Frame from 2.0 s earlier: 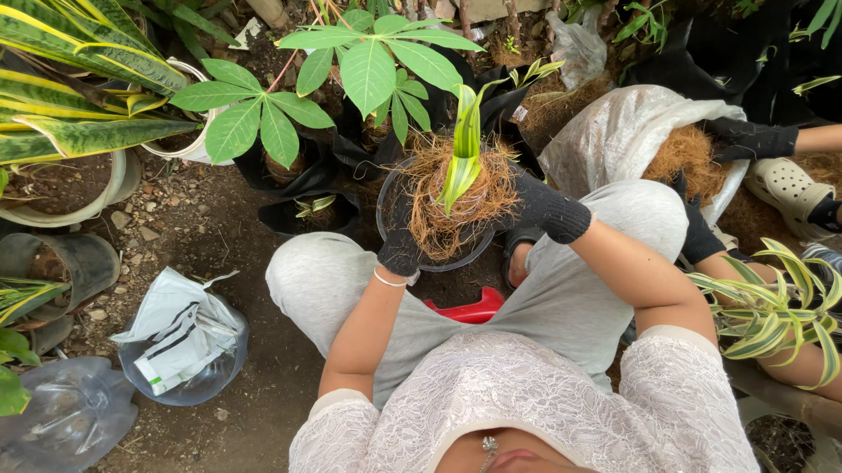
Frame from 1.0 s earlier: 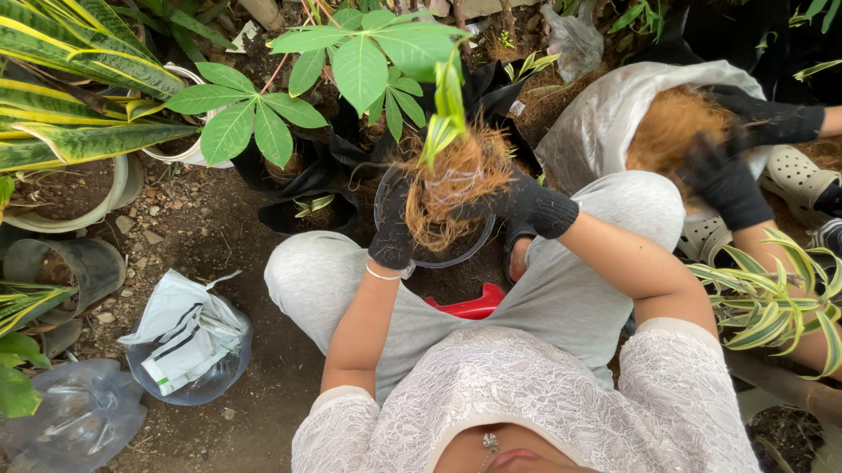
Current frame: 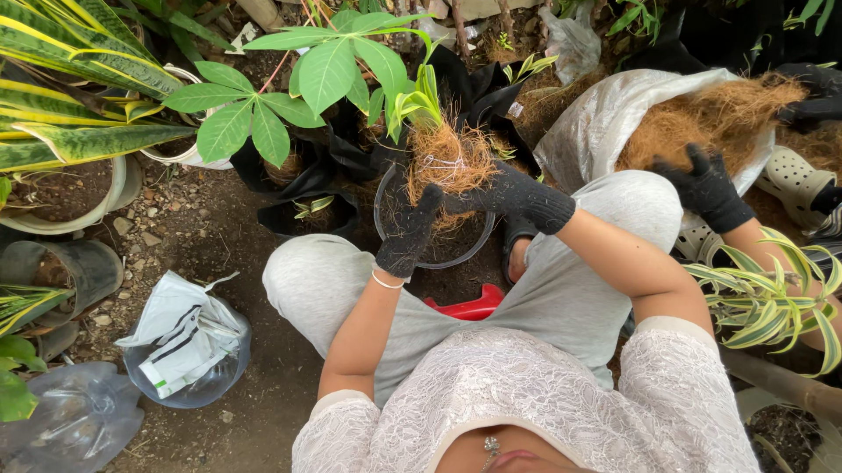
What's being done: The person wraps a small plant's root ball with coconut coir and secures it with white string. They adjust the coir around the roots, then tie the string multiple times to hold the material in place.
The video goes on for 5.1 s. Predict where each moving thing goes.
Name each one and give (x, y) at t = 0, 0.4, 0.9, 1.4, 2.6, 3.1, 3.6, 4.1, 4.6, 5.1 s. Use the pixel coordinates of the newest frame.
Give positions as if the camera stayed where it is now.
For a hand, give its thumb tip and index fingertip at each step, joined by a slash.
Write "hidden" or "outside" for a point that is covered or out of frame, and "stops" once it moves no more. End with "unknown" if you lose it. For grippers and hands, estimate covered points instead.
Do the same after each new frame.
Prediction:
small plant with coir-wrapped root ball: (447, 167) (449, 174) (442, 175) (424, 173) (447, 200) (423, 180) (433, 194) (456, 199) (457, 198) (458, 175)
left hand: (438, 192)/(419, 167) (453, 197)/(437, 161) (427, 187)/(419, 162) (400, 168)/(420, 150) (442, 221)/(456, 209) (409, 197)/(414, 178) (452, 216)/(446, 194) (469, 219)/(461, 184) (447, 209)/(436, 183) (390, 178)/(377, 137)
right hand: (460, 203)/(447, 172) (469, 209)/(462, 170) (455, 213)/(454, 164) (509, 163)/(470, 107) (460, 272)/(441, 213) (511, 186)/(500, 134) (441, 214)/(441, 154) (453, 190)/(448, 166) (447, 188)/(441, 169) (464, 147)/(453, 143)

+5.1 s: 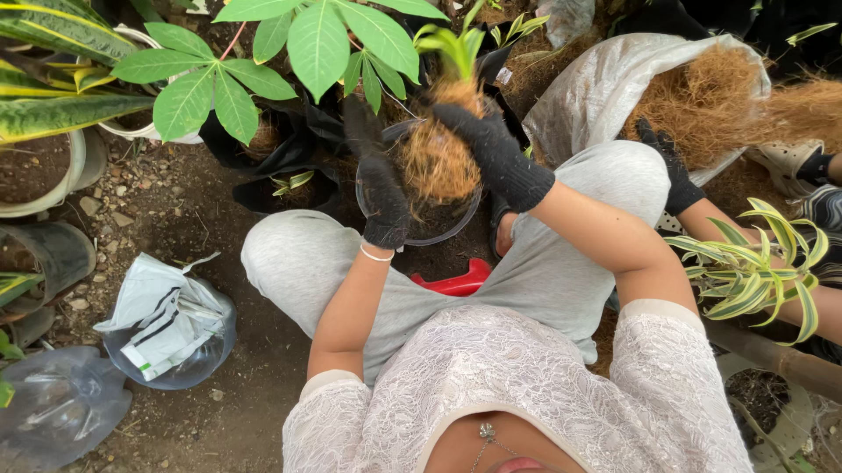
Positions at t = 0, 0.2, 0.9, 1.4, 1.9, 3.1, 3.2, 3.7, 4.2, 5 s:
small plant with coir-wrapped root ball: (443, 147) (452, 127) (447, 145) (425, 148) (400, 146) (435, 165) (437, 155) (432, 144) (429, 147) (411, 146)
left hand: (369, 152)/(355, 106) (421, 184)/(374, 124) (442, 175)/(436, 147) (425, 173)/(437, 149) (364, 144)/(401, 121) (393, 157)/(406, 141) (398, 151)/(398, 128) (439, 162)/(402, 110) (422, 152)/(407, 124) (367, 135)/(410, 116)
right hand: (449, 116)/(438, 112) (453, 110)/(447, 89) (433, 137)/(429, 122) (470, 109)/(432, 95) (458, 152)/(437, 98) (440, 159)/(433, 133) (444, 142)/(440, 122) (436, 138)/(430, 113) (439, 126)/(425, 107) (444, 133)/(420, 103)

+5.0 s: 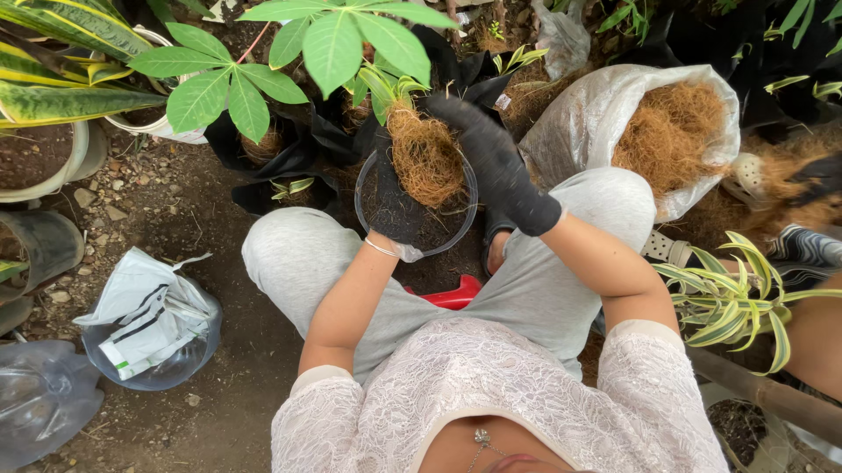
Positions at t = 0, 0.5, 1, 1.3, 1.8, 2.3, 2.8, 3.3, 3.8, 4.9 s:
small plant with coir-wrapped root ball: (424, 154) (426, 153) (420, 148) (399, 137) (413, 142) (434, 151) (431, 152) (418, 146) (425, 153) (451, 155)
left hand: (383, 140)/(425, 125) (427, 165)/(424, 140) (414, 153)/(415, 130) (367, 139)/(401, 128) (406, 156)/(413, 144) (425, 171)/(416, 147) (412, 145)/(412, 122) (418, 165)/(416, 139) (410, 168)/(416, 148) (426, 166)/(418, 141)
right hand: (463, 141)/(441, 111) (436, 160)/(416, 121) (451, 187)/(446, 116) (421, 193)/(401, 146) (420, 172)/(422, 148) (424, 159)/(432, 128) (460, 131)/(451, 120) (432, 163)/(427, 141) (497, 126)/(482, 105) (457, 130)/(445, 123)

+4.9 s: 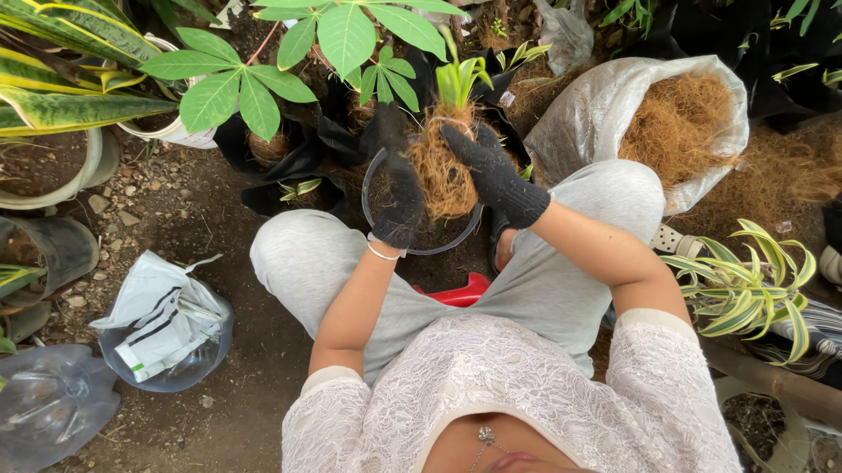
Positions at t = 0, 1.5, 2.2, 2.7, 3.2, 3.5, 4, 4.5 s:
small plant with coir-wrapped root ball: (446, 160) (433, 148) (424, 153) (412, 148) (431, 164) (425, 149) (429, 157) (439, 160)
left hand: (423, 172)/(415, 148) (401, 146)/(422, 133) (410, 156)/(422, 139) (381, 155)/(398, 132) (423, 175)/(437, 150) (402, 167)/(404, 137) (426, 177)/(413, 153) (431, 175)/(425, 150)
right hand: (451, 135)/(440, 129) (493, 84)/(454, 74) (436, 155)/(429, 110) (517, 142)/(478, 92) (438, 192)/(416, 144) (473, 149)/(456, 115) (444, 152)/(441, 116) (455, 140)/(442, 142)

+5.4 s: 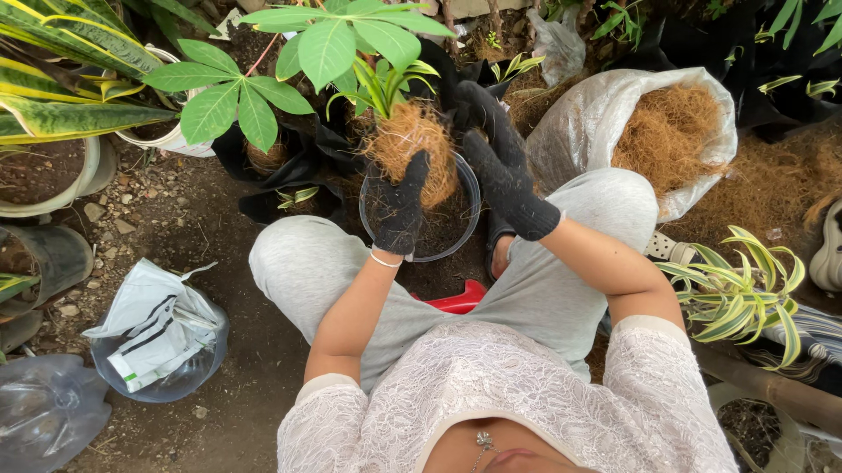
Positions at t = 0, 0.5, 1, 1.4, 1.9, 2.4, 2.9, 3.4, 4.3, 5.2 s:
small plant with coir-wrapped root ball: (413, 154) (425, 160) (427, 162) (426, 157) (448, 178) (447, 186) (450, 190) (451, 191) (437, 174) (442, 173)
left hand: (418, 170)/(400, 141) (441, 178)/(428, 150) (436, 180)/(430, 154) (438, 175)/(423, 148) (461, 198)/(454, 163) (460, 200)/(452, 172) (439, 203)/(432, 170) (438, 188)/(441, 161) (423, 185)/(416, 159) (424, 176)/(415, 150)
right hand: (466, 137)/(467, 89) (444, 151)/(436, 121) (448, 142)/(431, 126) (461, 135)/(458, 99) (455, 164)/(450, 152) (466, 173)/(470, 136) (464, 176)/(462, 145) (461, 172)/(461, 142) (430, 175)/(443, 124) (440, 156)/(445, 124)

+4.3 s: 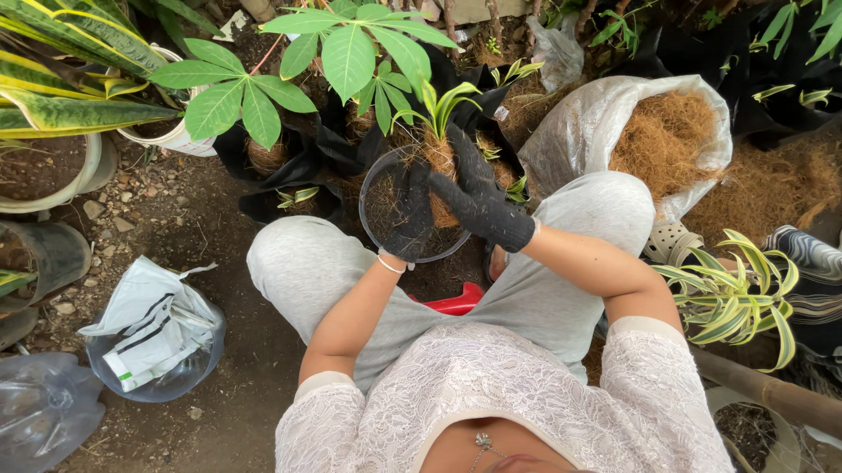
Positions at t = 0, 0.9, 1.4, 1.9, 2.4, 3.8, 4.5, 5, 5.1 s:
small plant with coir-wrapped root ball: (441, 177) (445, 176) (458, 156) (451, 174) (444, 184) (399, 170) stops
left hand: (426, 188)/(420, 162) (427, 179)/(419, 153) (405, 166)/(391, 134) (435, 163)/(427, 142) (449, 192)/(452, 178) (406, 187)/(398, 161) (405, 172)/(408, 153) (418, 170)/(414, 154) (416, 170)/(413, 153)
right hand: (434, 177)/(448, 127) (444, 159)/(449, 128) (473, 130)/(479, 100) (450, 154)/(453, 118) (449, 171)/(448, 140) (449, 176)/(438, 144) (456, 161)/(442, 134) (434, 160)/(423, 133) (433, 161)/(420, 135)

